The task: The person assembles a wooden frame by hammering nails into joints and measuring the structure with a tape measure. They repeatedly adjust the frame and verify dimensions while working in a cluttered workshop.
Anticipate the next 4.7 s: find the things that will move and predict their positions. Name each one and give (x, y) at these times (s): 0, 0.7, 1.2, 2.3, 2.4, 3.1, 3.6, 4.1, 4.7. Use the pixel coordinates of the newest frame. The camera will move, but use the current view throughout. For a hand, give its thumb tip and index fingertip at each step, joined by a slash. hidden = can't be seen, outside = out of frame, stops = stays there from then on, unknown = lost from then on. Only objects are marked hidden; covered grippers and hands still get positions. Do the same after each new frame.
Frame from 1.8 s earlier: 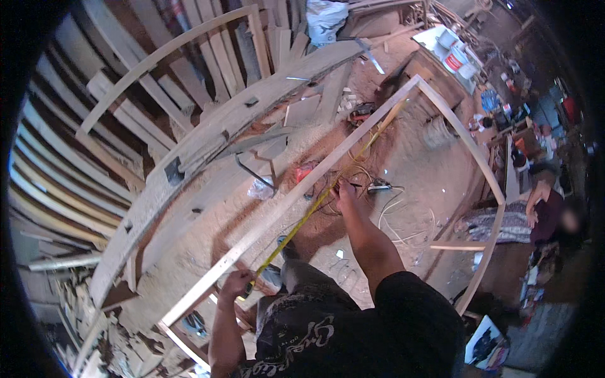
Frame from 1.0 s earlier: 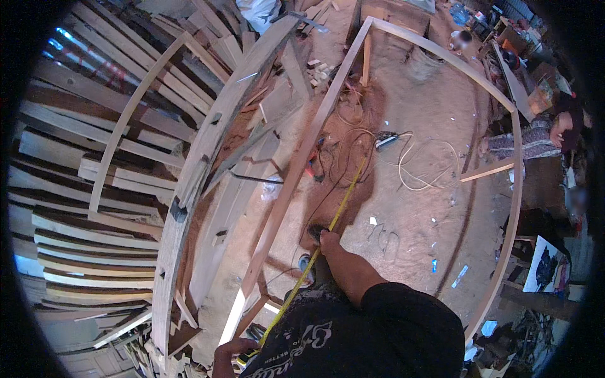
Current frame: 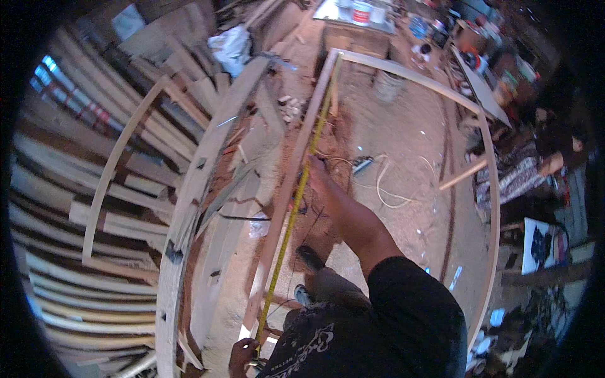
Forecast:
yellow tape measure: (284, 248) (283, 214) (283, 215) (284, 209) (284, 208) (289, 219) (280, 234) (281, 229) (276, 247)
black pen: (321, 160) (317, 152) (316, 147) (315, 143) (317, 143) (326, 135) (322, 131) (322, 133) (315, 164)
left hand: (258, 343)/(257, 345) (255, 312)/(255, 315) (259, 304)/(258, 306) (260, 300)/(258, 302) (260, 299)/(257, 300) (260, 323)/(259, 326) (251, 337)/(250, 340) stops
right hand: (310, 156)/(307, 158) (305, 144)/(304, 145) (304, 140)/(305, 140) (300, 136)/(300, 135) (301, 135)/(301, 135) (311, 134)/(317, 133) (308, 134)/(312, 132) (307, 135)/(313, 133) (298, 160)/(305, 160)

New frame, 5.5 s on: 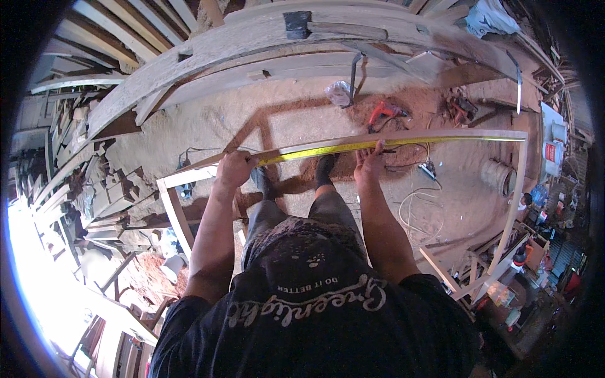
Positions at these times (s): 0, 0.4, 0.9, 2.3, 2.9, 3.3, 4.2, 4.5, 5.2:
yellow tape measure: (317, 151) (304, 155) (257, 160) (281, 160) (302, 157) (309, 164) (305, 169) (308, 172) (261, 176)
black pen: (385, 152) (397, 149) (399, 144) (401, 149) (401, 148) (406, 158) (413, 159) (427, 166) (423, 149)
left hand: (257, 160)/(251, 161) (238, 170)/(235, 167) (160, 189)/(160, 189) (166, 185)/(166, 184) (159, 190)/(157, 192) (162, 192)/(159, 190) (165, 202)/(160, 201) (170, 202)/(165, 203) (159, 204)/(158, 203)
right hand: (384, 143)/(375, 142) (389, 140)/(378, 138) (393, 134)/(387, 134) (393, 143)/(393, 137) (400, 143)/(403, 141) (400, 150)/(407, 151) (409, 149)/(415, 152) (422, 151)/(424, 155) (403, 151)/(412, 144)

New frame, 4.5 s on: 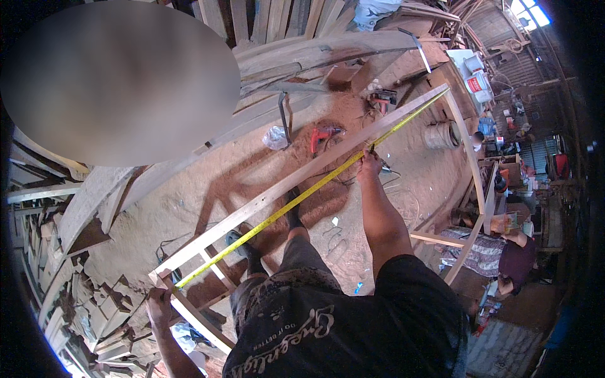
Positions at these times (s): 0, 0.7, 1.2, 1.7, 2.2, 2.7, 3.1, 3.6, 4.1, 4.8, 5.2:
yellow tape measure: (284, 210) (242, 234) (248, 230) (273, 220) (301, 210) (300, 203) (291, 209) (258, 237) (246, 255) (259, 243) (290, 217)
black pen: (377, 157) (367, 146) (372, 144) (386, 142) (402, 140) (394, 143) (366, 154) (332, 187) (314, 202) (335, 192) (380, 159)
left hand: (169, 292)/(165, 295) (158, 299)/(157, 299) (161, 292)/(160, 291) (163, 281)/(161, 282) (162, 301)/(161, 301) (165, 302)/(164, 302) (168, 300)/(168, 299) (165, 314)/(165, 311) (154, 333)/(157, 329) (154, 328)/(155, 328) (154, 318)/(153, 306)
right hand: (367, 147)/(370, 149) (352, 157)/(355, 148) (359, 152)/(361, 148) (381, 154)/(385, 146) (396, 139)/(394, 138) (386, 144)/(383, 143) (360, 154)/(357, 154) (326, 187)/(323, 186) (312, 205)/(306, 207) (323, 183)/(320, 186) (371, 150)/(370, 152)

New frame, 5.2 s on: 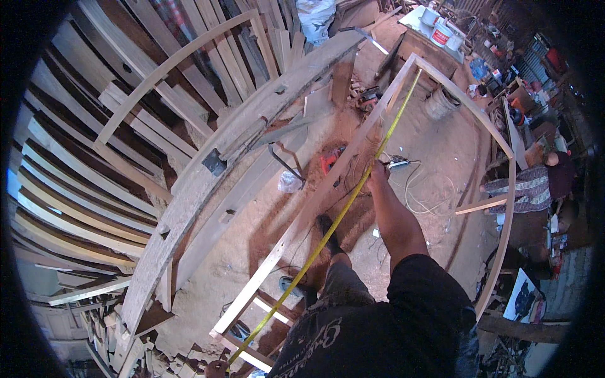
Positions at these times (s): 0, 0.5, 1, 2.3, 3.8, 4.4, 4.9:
yellow tape measure: (319, 249) (325, 236) (323, 227) (323, 228) (315, 228) (308, 233) (294, 264)
black pen: (384, 163) (389, 148) (390, 141) (391, 141) (383, 141) (367, 160) (384, 145)
left hand: (225, 368)/(223, 358) (237, 364)/(235, 353) (233, 351)/(232, 352) (235, 347)/(232, 349) (233, 349)/(232, 351) (234, 349)/(232, 351) (232, 343)/(232, 346)
right hand: (372, 158)/(373, 160) (376, 143)/(378, 145) (377, 134)/(380, 137) (378, 136)/(380, 140) (369, 136)/(371, 139) (356, 157)/(358, 158) (365, 158)/(368, 151)

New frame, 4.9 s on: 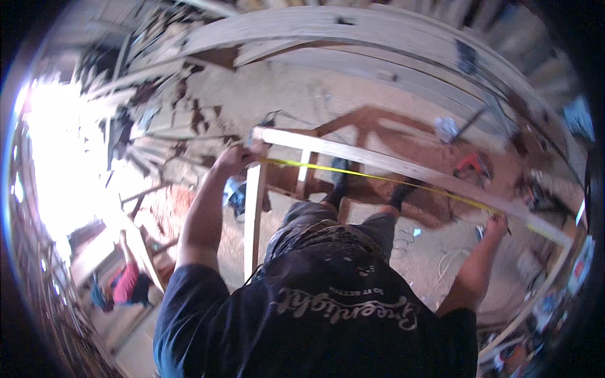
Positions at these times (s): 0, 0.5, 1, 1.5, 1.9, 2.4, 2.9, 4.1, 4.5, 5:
yellow tape measure: (383, 180) (375, 172) (379, 174) (382, 174) (382, 175) (343, 180) (347, 183) (366, 228) (353, 236) (336, 238)
black pen: (508, 229) (513, 228) (513, 230) (513, 232) hidden hidden hidden (434, 177) (385, 206) (370, 217)
left hand: (255, 157)/(252, 157) (256, 153)/(250, 151) (255, 151)/(252, 149) (257, 151)/(252, 151) (255, 149)/(251, 149) (269, 170)/(262, 166) (281, 185)/(277, 183) (364, 237)/(362, 237) (351, 239)/(352, 240) (321, 228)/(333, 227)
right hand: (494, 211)/(499, 211) (508, 210)/(505, 207) (510, 211)/(508, 210) (510, 212)/(507, 211) (509, 200)/(506, 197) (492, 143)/(485, 138) (509, 132)/(494, 124) (403, 176)/(397, 178) (358, 213)/(356, 205) (340, 210)/(332, 204)

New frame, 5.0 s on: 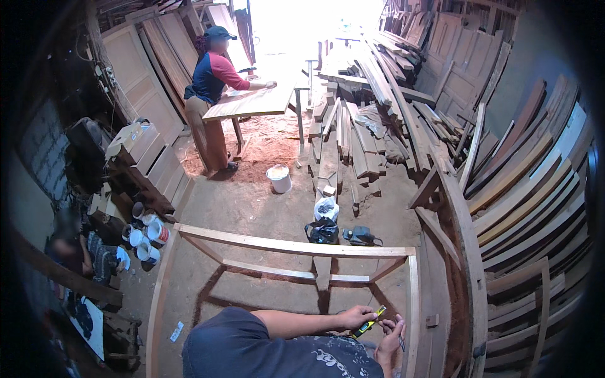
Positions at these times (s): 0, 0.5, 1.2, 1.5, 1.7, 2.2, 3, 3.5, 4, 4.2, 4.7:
yellow tape measure: (366, 326) (361, 311) (344, 312) (353, 316) (357, 307) (358, 295) (353, 280) (352, 281) (353, 283) (355, 281) (362, 292)
black pen: (401, 341) (395, 327) (375, 326) (384, 330) (381, 327) (363, 315) (362, 298) (361, 295) (361, 297) (361, 298) (365, 306)
left hand: (376, 313)/(373, 320) (372, 297)/(372, 302) (354, 295)/(355, 304) (366, 300)/(365, 310) (371, 307)/(371, 310) (370, 301)/(369, 293) (369, 279)/(363, 285) (367, 281)/(363, 283) (369, 284)/(363, 289) (369, 282)/(364, 288) (378, 293)/(370, 297)
right hand: (405, 321)/(396, 315) (389, 308)/(385, 305) (363, 311)/(361, 307) (375, 313)/(373, 310) (371, 312)/(371, 311) (357, 319)/(360, 315) (357, 319)/(363, 313) (358, 318)/(363, 312) (355, 322)/(358, 317) (355, 323)/(355, 317) (354, 326)/(354, 326)

